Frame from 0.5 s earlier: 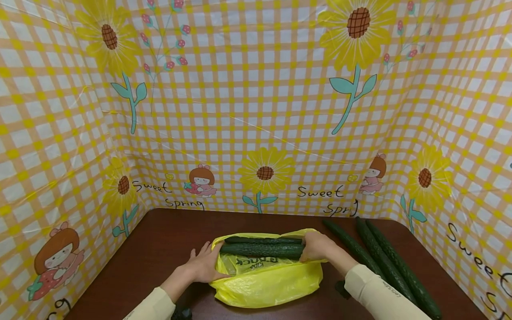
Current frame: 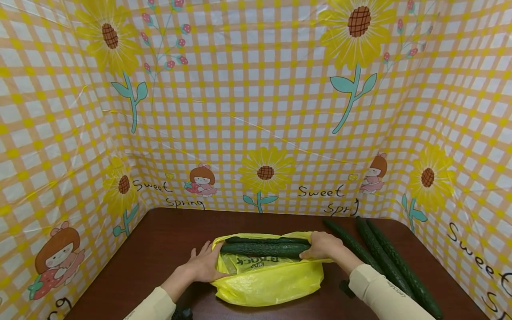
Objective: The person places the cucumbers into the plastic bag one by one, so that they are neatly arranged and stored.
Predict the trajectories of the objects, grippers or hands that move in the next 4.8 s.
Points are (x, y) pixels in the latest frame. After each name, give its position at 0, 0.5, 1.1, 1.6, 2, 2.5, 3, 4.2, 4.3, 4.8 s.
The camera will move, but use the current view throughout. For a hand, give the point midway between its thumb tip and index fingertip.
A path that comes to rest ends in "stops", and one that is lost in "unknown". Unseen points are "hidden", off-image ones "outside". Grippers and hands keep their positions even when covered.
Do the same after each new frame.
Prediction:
right hand: (318, 249) (319, 253) (320, 262) (324, 263) (324, 265) (314, 268) (316, 250) (353, 241) (356, 242) (366, 245)

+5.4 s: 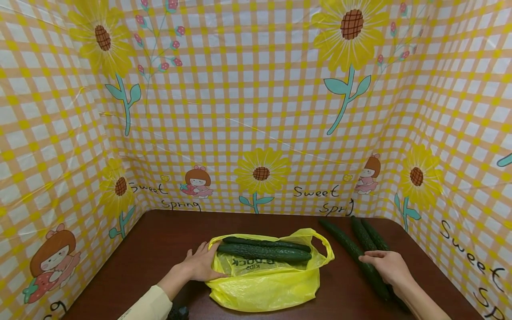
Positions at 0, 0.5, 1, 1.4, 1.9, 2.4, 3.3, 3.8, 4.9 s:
right hand: (373, 255) (376, 258) (375, 259) (374, 258) (375, 258) (370, 263) (368, 265) (369, 267) (363, 264)

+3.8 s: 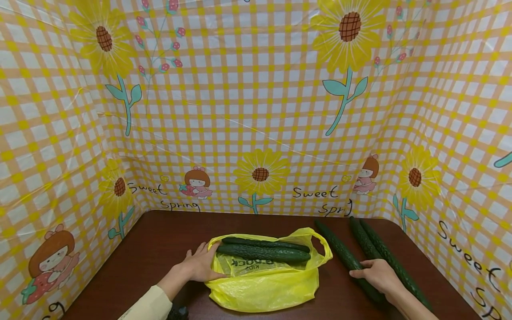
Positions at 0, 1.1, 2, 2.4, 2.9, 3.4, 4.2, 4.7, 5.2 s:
dark green cucumber: (349, 258) (346, 254) (345, 243) (342, 240) (336, 234) (323, 232) (293, 238) (277, 246) (268, 252)
right hand: (367, 267) (361, 264) (362, 248) (361, 245) (356, 238) (346, 237) (318, 239) (305, 246) (295, 249)

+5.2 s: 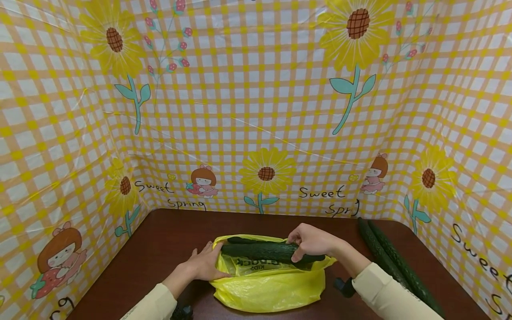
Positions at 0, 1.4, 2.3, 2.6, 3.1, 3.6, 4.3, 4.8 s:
dark green cucumber: (273, 252) (267, 261) stops
right hand: (300, 250) (296, 262) (299, 264) (300, 263) (302, 261) (311, 255) (335, 245) (355, 244)

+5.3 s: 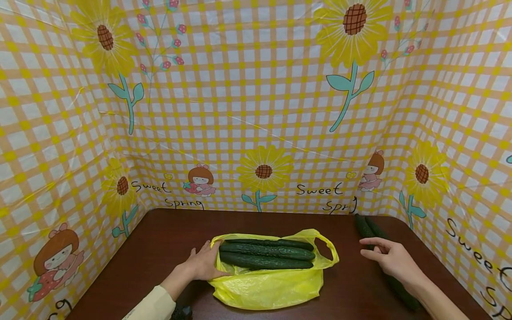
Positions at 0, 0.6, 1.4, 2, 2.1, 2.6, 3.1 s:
right hand: (370, 244) (390, 256) (402, 268) (397, 269) (397, 268) (394, 271) (391, 272)

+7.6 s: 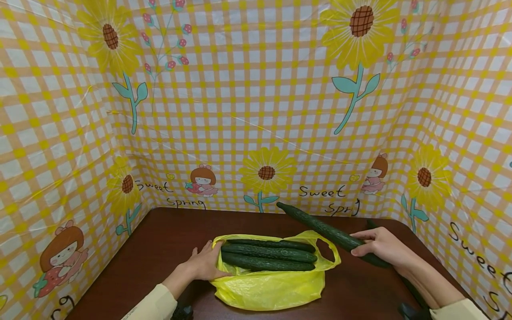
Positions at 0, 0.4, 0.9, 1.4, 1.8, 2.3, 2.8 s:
dark green cucumber: (334, 235) (319, 236) (296, 243) (280, 244) (273, 242) stops
right hand: (362, 241) (347, 241) (328, 246) (315, 248) (309, 242) stops

